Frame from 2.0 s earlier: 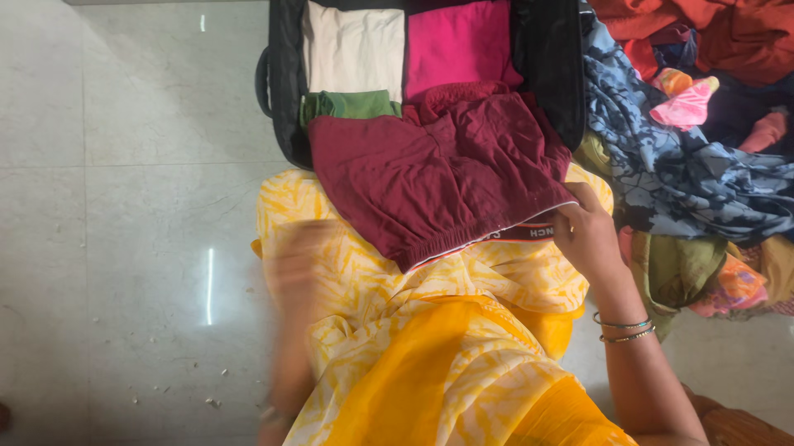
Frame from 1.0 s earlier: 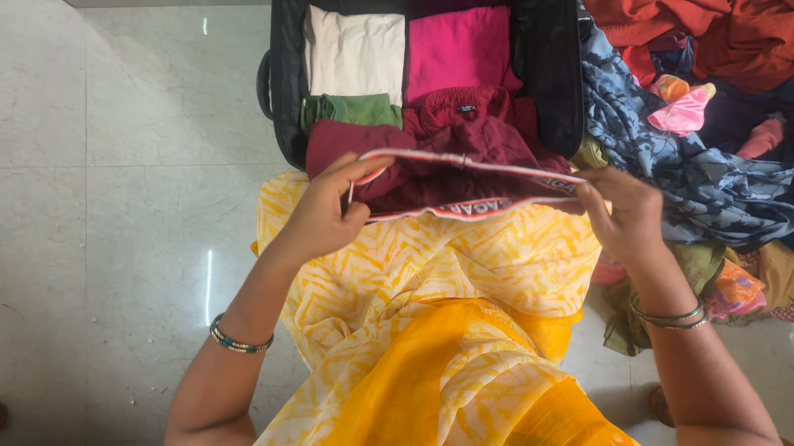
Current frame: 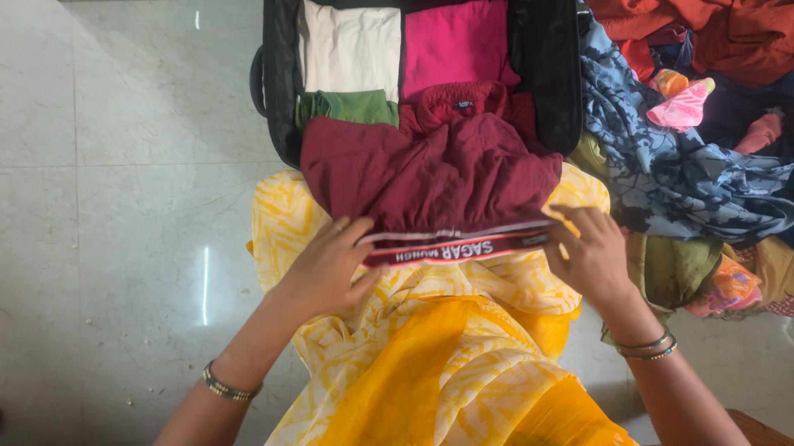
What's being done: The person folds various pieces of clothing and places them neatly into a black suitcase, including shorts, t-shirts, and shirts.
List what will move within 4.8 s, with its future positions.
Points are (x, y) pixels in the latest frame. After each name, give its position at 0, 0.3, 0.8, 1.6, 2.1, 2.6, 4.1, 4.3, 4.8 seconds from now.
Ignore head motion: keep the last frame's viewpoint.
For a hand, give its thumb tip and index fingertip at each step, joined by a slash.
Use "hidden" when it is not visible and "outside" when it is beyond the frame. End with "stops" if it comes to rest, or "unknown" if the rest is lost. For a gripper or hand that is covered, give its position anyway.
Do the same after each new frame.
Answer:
maroon boxer shorts with white-edged waistband: (434, 186) (440, 185) (475, 141) (457, 185) (508, 157) (442, 167) (429, 195) (420, 177) (445, 76)
left hand: (370, 261)/(371, 249) (356, 268)/(356, 257) (244, 113)/(215, 75) (473, 127)/(477, 113) (477, 151)/(449, 21) (388, 275)/(447, 227) (380, 207)/(343, 167) (341, 181)/(337, 163) (279, 131)/(263, 110)
right hand: (552, 237)/(551, 229) (551, 242)/(559, 237) (696, 118)/(729, 142) (466, 138)/(505, 136) (586, 72)/(658, 41) (538, 291)/(516, 285) (405, 242)/(389, 186) (425, 201)/(429, 191) (469, 66)/(467, 90)

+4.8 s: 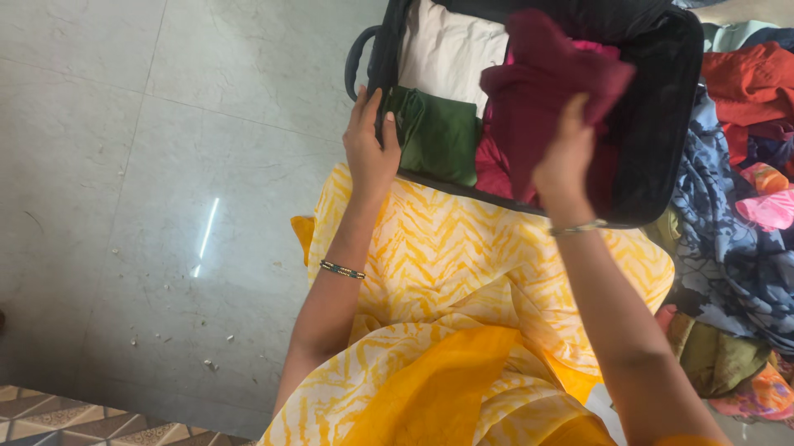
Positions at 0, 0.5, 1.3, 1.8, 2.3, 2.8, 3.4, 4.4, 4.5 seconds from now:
maroon boxer shorts with white-edged waistband: (546, 105) (443, 131) (435, 125) (476, 113) stops
blue patterned shirt: (732, 254) (732, 254) (732, 254) (732, 254) (744, 242) (781, 245) outside outside outside
pink and orange floral cloth: (767, 201) (767, 201) (767, 201) (767, 201) (767, 201) (767, 201) hidden (740, 187) (741, 189)
left hand: (387, 115)/(378, 91) (383, 103)/(385, 85) (389, 105)/(390, 91) (375, 97)/(373, 84) (374, 95)/(370, 86) (376, 93)/(371, 82) (374, 90)/(373, 79) (379, 94)/(375, 82) (380, 94)/(375, 81)
right hand: (580, 103)/(564, 124) (419, 158)/(400, 121) (399, 165)/(379, 137) (593, 148)/(642, 109) (699, 223)/(730, 206) (764, 235)/outside outside (667, 228)/(687, 192) (659, 226)/(683, 198)

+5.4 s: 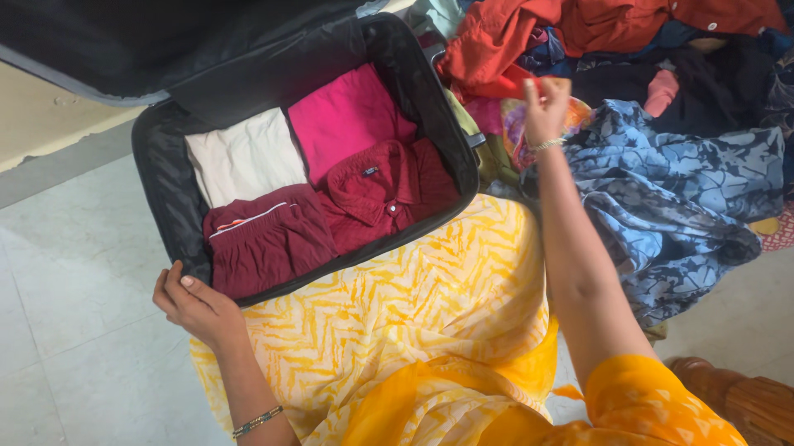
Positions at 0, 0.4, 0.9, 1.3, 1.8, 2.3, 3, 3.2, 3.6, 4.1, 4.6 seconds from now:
small bright red cloth: (511, 84) (561, 162) (433, 330) (265, 386) (376, 317) (352, 332) (363, 316) (378, 304) (391, 300) (332, 346) (350, 326)
left hand: (185, 278)/(179, 264) (200, 265)/(186, 252) (409, 323)/(400, 306) (256, 301)/(262, 283) (312, 381)/(311, 365) (383, 347)/(373, 324) (428, 314)/(412, 278) (464, 316)/(449, 262) (477, 331)/(480, 288) (316, 328)/(321, 314) (321, 349)/(292, 347)
right hand: (528, 78)/(537, 86) (598, 134)/(591, 146) (488, 276)/(470, 263) (569, 228)/(548, 199) (470, 355)/(471, 345) (408, 275)/(401, 271) (496, 235)/(507, 227) (496, 258)/(503, 245) (502, 250)/(523, 256) (413, 307)/(409, 270) (398, 338)/(380, 303)

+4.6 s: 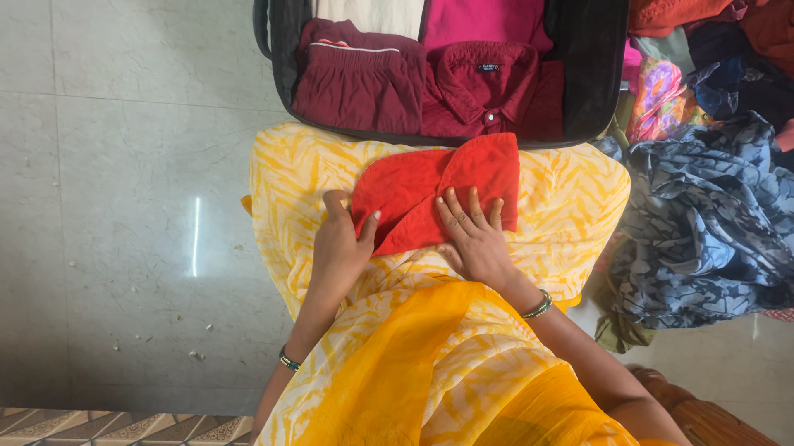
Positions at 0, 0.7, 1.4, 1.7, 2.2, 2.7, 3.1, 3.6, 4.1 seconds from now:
small bright red cloth: (437, 196) (472, 183) (479, 185) (483, 191) (466, 84) (349, 96) (347, 93) (355, 84) (355, 84)
left hand: (373, 214)/(346, 199) (482, 211)/(487, 197) (502, 255)/(506, 187) (487, 257)/(492, 194) (290, 122)/(296, 86) (276, 118)/(279, 77) (293, 117)/(293, 75) (325, 110)/(332, 82) (327, 107)/(333, 86)
right hand: (441, 241)/(443, 200) (507, 225)/(506, 203) (501, 215)/(515, 191) (512, 205)/(508, 189) (479, 100)/(468, 75) (370, 134)/(347, 112) (346, 136)/(312, 92) (455, 52)/(461, 17) (647, 13)/outside

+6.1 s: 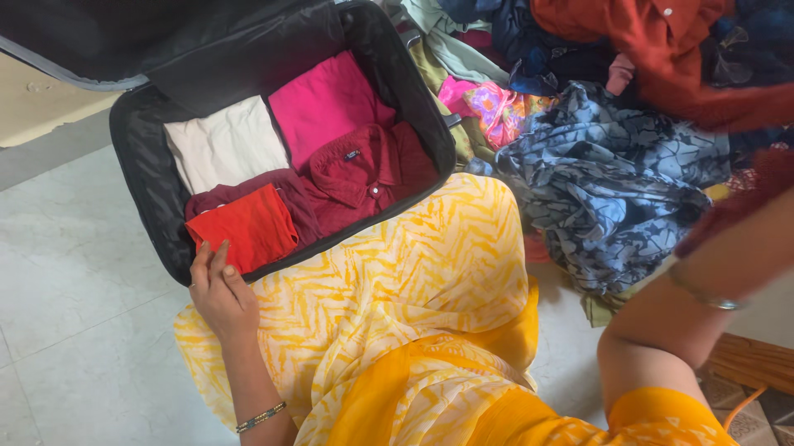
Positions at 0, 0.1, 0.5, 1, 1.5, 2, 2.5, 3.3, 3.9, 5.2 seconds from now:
rust-red button shirt: hidden (652, 54) (490, 138) stops
maroon Poomex boxer briefs: hidden (713, 143) (512, 119) (532, 133) (521, 146) (654, 178) (655, 214) (539, 168) (562, 172) (468, 213)
pale mint-green garment: (453, 43) (453, 43) (453, 43) (451, 21) (487, 22) (525, 84) (466, 282) (388, 301) stops
left hand: (227, 264)/(226, 243) (228, 265)/(228, 243) (242, 266)/(234, 248) (244, 265)/(229, 244) (238, 264)/(225, 243) (229, 268)/(218, 243) (236, 274)/(227, 246) (243, 275)/(233, 246) (239, 278)/(226, 256) (365, 279)/(359, 266)

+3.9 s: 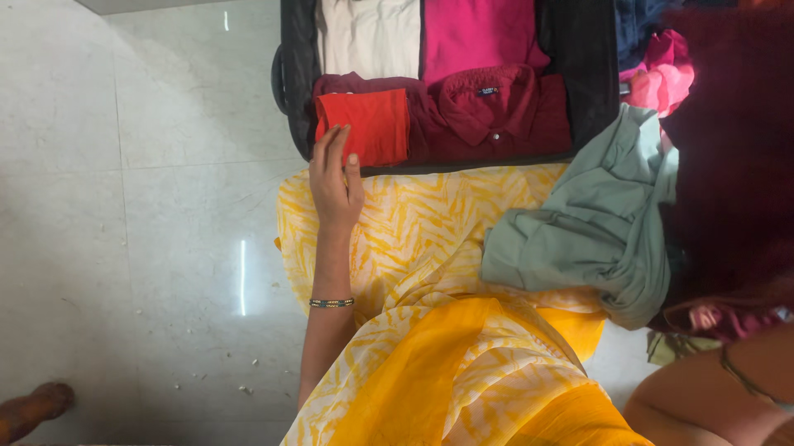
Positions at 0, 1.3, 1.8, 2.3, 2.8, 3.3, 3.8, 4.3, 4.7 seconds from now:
maroon Poomex boxer briefs: (732, 173) (653, 160) (588, 267) (474, 179) (476, 178) (480, 206) (480, 206) (468, 221) (465, 244)
left hand: (355, 152)/(347, 127) (479, 198)/(478, 184) (298, 241)/(301, 255) (377, 105)/(374, 102) (390, 96)/(393, 115) (465, 165)/(457, 134) (493, 203)/(486, 187) (457, 197)/(455, 175) (449, 196)/(411, 168)
right hand: (762, 194)/(770, 188) outside (782, 172)/outside (575, 83)/(582, 82) (558, 86)/(564, 112) (492, 159)/(500, 162) (478, 174)/(499, 169) (493, 228)/(499, 207) (549, 225)/(554, 218)

